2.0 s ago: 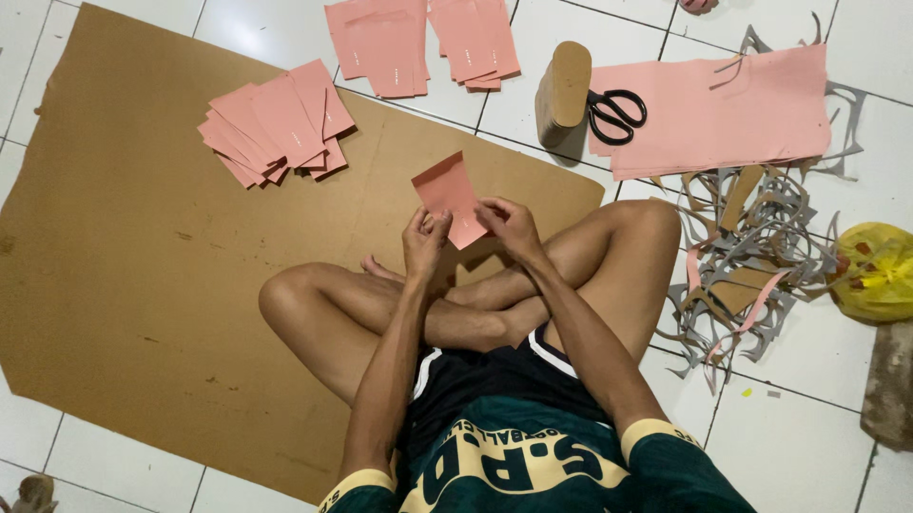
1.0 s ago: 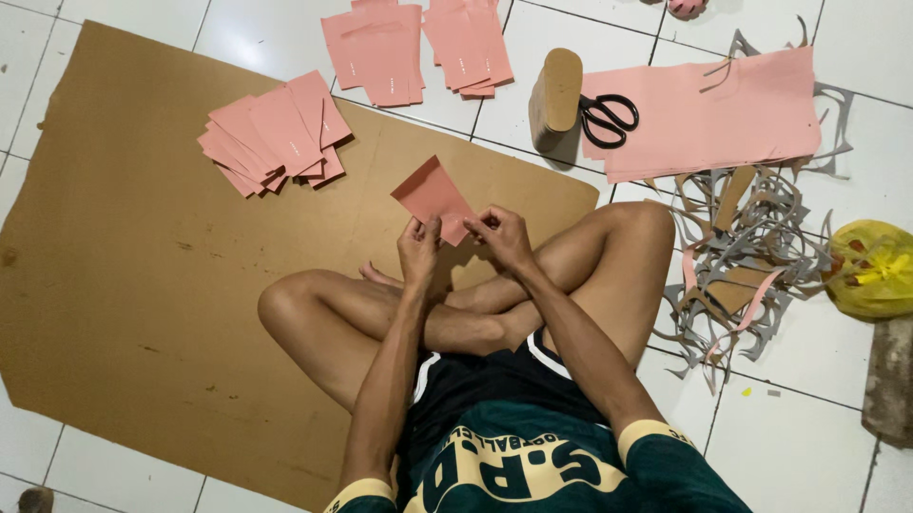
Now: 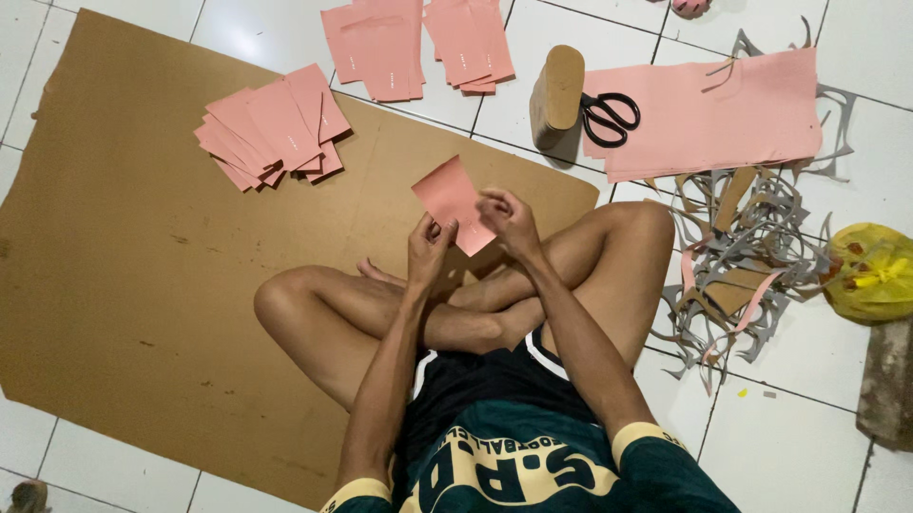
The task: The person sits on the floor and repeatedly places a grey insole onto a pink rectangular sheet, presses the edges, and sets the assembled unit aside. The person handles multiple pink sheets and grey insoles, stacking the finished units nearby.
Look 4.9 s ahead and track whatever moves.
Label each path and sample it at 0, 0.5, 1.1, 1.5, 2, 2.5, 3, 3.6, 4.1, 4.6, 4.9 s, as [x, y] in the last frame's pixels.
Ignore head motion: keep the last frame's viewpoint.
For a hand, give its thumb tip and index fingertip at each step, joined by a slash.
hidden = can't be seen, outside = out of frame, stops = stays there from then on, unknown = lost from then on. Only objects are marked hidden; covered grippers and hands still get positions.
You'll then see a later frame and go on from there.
pink rectangular sheet: [455, 204] [446, 201] [440, 198] [432, 196] [405, 183] [474, 199] [447, 190] [456, 192] [458, 184] [443, 199] [439, 197]
grey insole with brown backing: [564, 86] [564, 86] [564, 86] [564, 86] [564, 86] [564, 86] [561, 87] [630, 75] [545, 167] [534, 173] [503, 200]
left hand: [453, 221]/[454, 217] [445, 217]/[443, 214] [439, 211]/[442, 212] [435, 210]/[439, 214] [405, 192]/[405, 190] [441, 211]/[443, 200] [428, 205]/[422, 191] [429, 209]/[429, 193] [422, 194]/[424, 177] [411, 204]/[406, 190] [451, 216]/[444, 196]
right hand: [482, 204]/[479, 198] [473, 210]/[473, 221] [468, 208]/[469, 216] [475, 206]/[468, 216] [476, 210]/[469, 203] [472, 209]/[469, 195] [538, 118]/[575, 91] [585, 94]/[640, 77] [538, 180]/[540, 187] [524, 186]/[525, 188] [493, 217]/[501, 214]

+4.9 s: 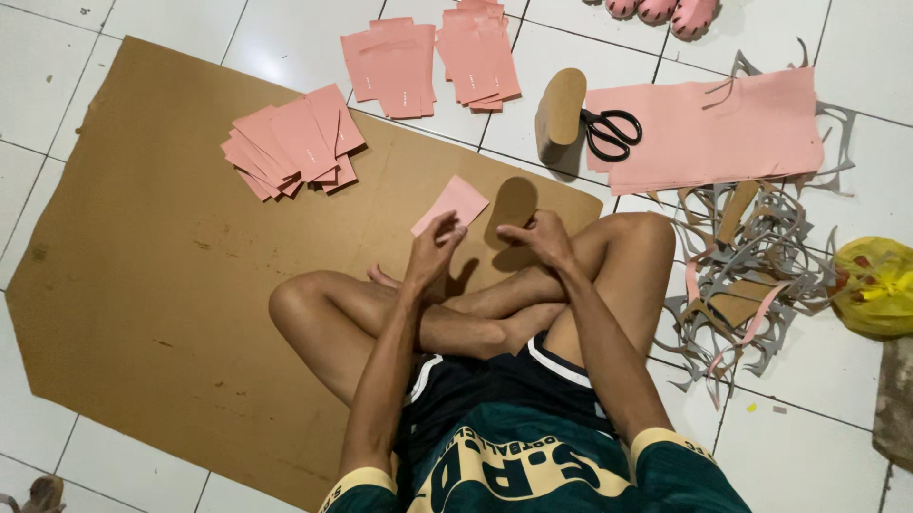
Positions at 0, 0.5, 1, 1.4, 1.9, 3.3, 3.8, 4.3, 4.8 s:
grey insole with brown backing: [511, 214] [488, 224] [484, 222] [505, 202] [483, 226] [492, 239] [494, 228] [502, 216] [496, 206]
left hand: [460, 229]/[453, 210] [471, 235]/[475, 230] [469, 233]/[472, 227] [480, 245]/[474, 224] [479, 246]/[485, 239] [485, 252]/[488, 255] [485, 253]/[486, 261] [479, 243]/[490, 252] [427, 238]/[411, 215]
right hand: [501, 230]/[509, 228] [489, 235]/[493, 215] [489, 234]/[489, 227] [499, 223]/[503, 216] [493, 230]/[497, 216] [514, 213]/[507, 210] [516, 209]/[512, 199] [529, 201]/[525, 193] [483, 204]/[502, 194]

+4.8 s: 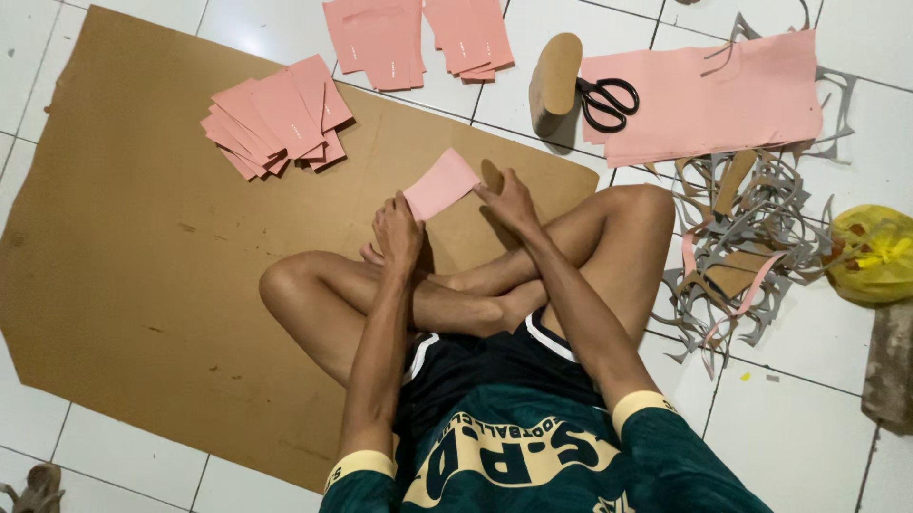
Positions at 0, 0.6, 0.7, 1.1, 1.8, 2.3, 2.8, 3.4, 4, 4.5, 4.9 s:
pink rectangular sheet: [441, 185] [467, 178] [465, 172] [463, 140] [470, 150] [468, 183] [368, 142] [454, 188] [462, 164] [458, 184] [459, 177]
grey insole with brown backing: [489, 182] [509, 162] [510, 152] [506, 118] [519, 124] [537, 192] [445, 221] [559, 187] [538, 194] [509, 176] [483, 192]
left hand: [419, 217]/[402, 194] [441, 208]/[434, 198] [438, 201]/[436, 190] [434, 185]/[432, 176] [437, 191]/[438, 184] [434, 201]/[429, 199] [379, 182]/[380, 177] [423, 205]/[421, 198] [433, 192]/[433, 187] [432, 205]/[423, 192] [455, 215]/[450, 206]
right hand: [476, 181]/[495, 170] [488, 168]/[500, 139] [492, 159]/[503, 132] [495, 123]/[500, 89] [499, 132]/[516, 98] [553, 152]/[526, 152] [440, 206]/[445, 206] [586, 146]/[564, 175] [546, 155]/[534, 159] [522, 167]/[528, 158] [500, 181]/[503, 175]

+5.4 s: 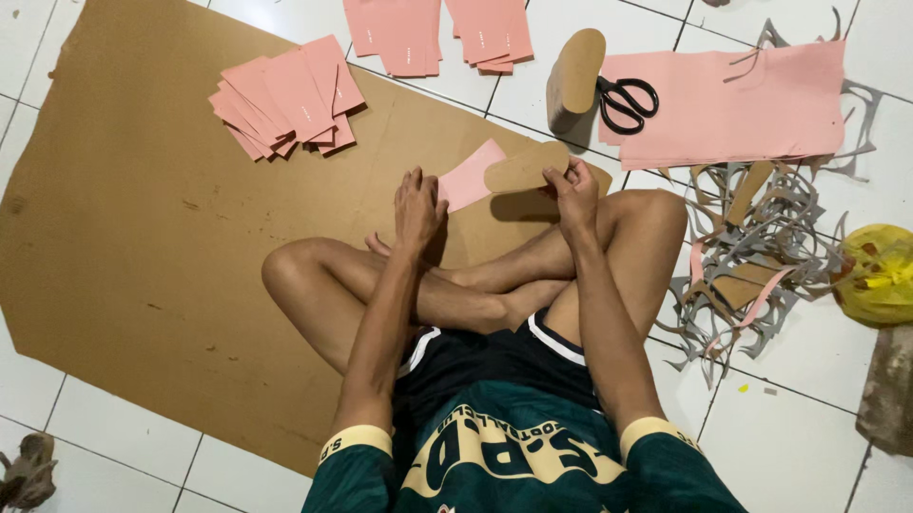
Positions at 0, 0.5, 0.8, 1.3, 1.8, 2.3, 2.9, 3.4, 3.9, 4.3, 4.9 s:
grey insole with brown backing: [525, 168] [510, 171] [492, 173] [482, 171] [482, 172] [482, 171] [480, 174] stops
left hand: [445, 196]/[433, 172] [440, 197]/[433, 173] [443, 229]/[444, 193] [451, 226]/[449, 186] [450, 229]/[447, 189] stops
right hand: [547, 162]/[553, 151] [528, 167]/[535, 158] [509, 166]/[519, 155] [495, 162]/[505, 151] [494, 161]/[501, 150] [494, 159]/[500, 150] [494, 165]/[503, 154] [495, 167]/[505, 155] [493, 167]/[504, 155] [494, 167]/[504, 158] [499, 173]/[518, 161]

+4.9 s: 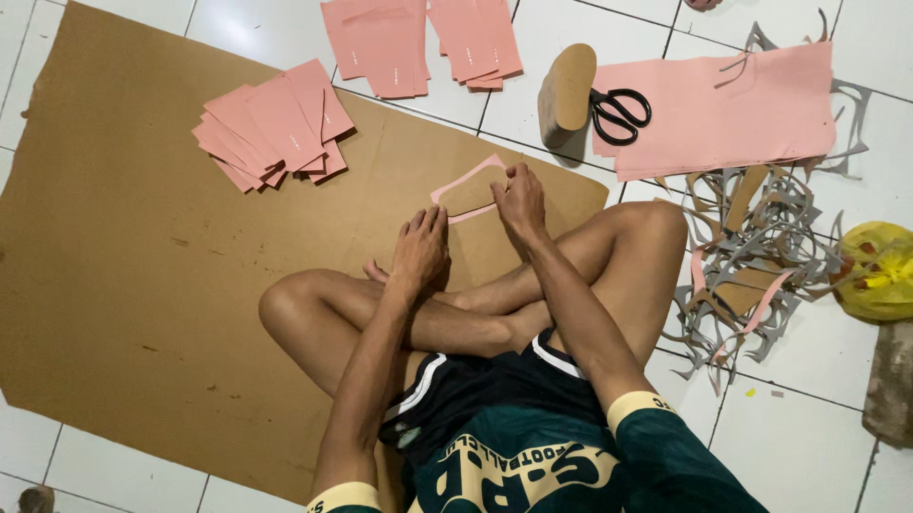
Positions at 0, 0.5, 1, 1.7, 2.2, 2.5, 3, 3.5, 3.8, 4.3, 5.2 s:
pink rectangular sheet: [462, 180] [482, 192] [506, 99] [497, 106] [511, 154] [511, 139] [510, 85] [508, 90] [518, 80] [521, 87] [521, 63]
grey insole with brown backing: [472, 191] [478, 186] hidden hidden hidden hidden [542, 64] [526, 59] hidden hidden hidden
left hand: [442, 246]/[440, 209] [459, 227]/[454, 211] [472, 193]/[469, 173] [490, 190]/[493, 175] [486, 215]/[487, 203] [489, 218]/[477, 182] [484, 174]/[474, 154] [476, 174]/[477, 153] [488, 177]/[487, 154] [506, 183]/[493, 148] [466, 168]/[464, 164]
right hand: [492, 183]/[510, 170] [519, 167]/[521, 163] [534, 92]/[530, 85] [529, 120]/[527, 96] [621, 89]/[588, 81] [554, 101]/[565, 79] [557, 47]/[579, 25] [579, 33]/[582, 6] [585, 8]/outside [574, 20]/[587, 7] outside

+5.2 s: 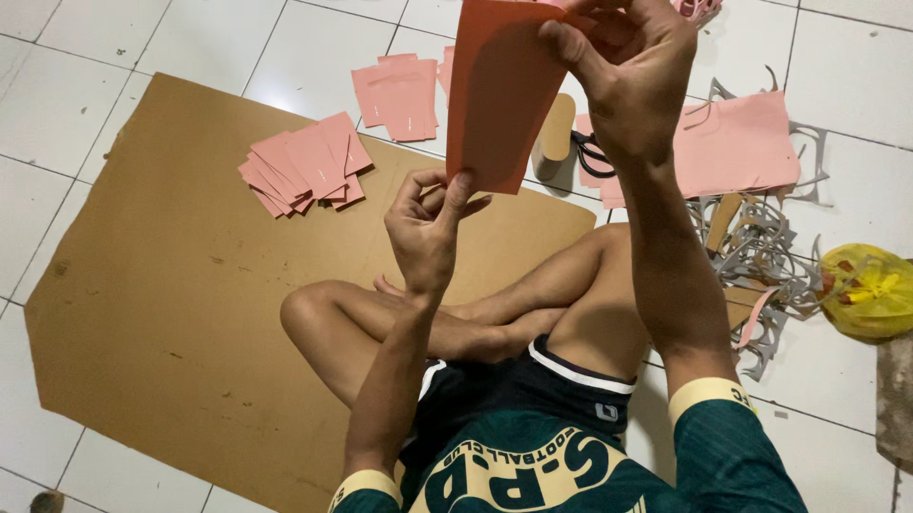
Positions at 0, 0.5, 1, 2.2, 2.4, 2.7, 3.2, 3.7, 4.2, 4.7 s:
pink rectangular sheet: [502, 91] [466, 199] [466, 199] [466, 199] [466, 199] [466, 199] [470, 234] [461, 235] stops
left hand: [463, 178]/[462, 178] [455, 246]/[432, 228] [481, 298]/[472, 257] [494, 296]/[474, 257] [496, 296]/[475, 256] [496, 298]/[475, 259] [462, 248]/[459, 226] [454, 275]/[446, 243] [473, 289]/[447, 250] [475, 289]/[449, 249]
right hand: [548, 29]/[563, 5] [506, 161]/[527, 138] [449, 267]/[462, 229] [459, 235]/[472, 197] [465, 223]/[487, 182] [453, 248]/[461, 209] [522, 217]/[518, 203] [432, 272]/[440, 234] [470, 221]/[492, 183] [472, 235]/[495, 196]

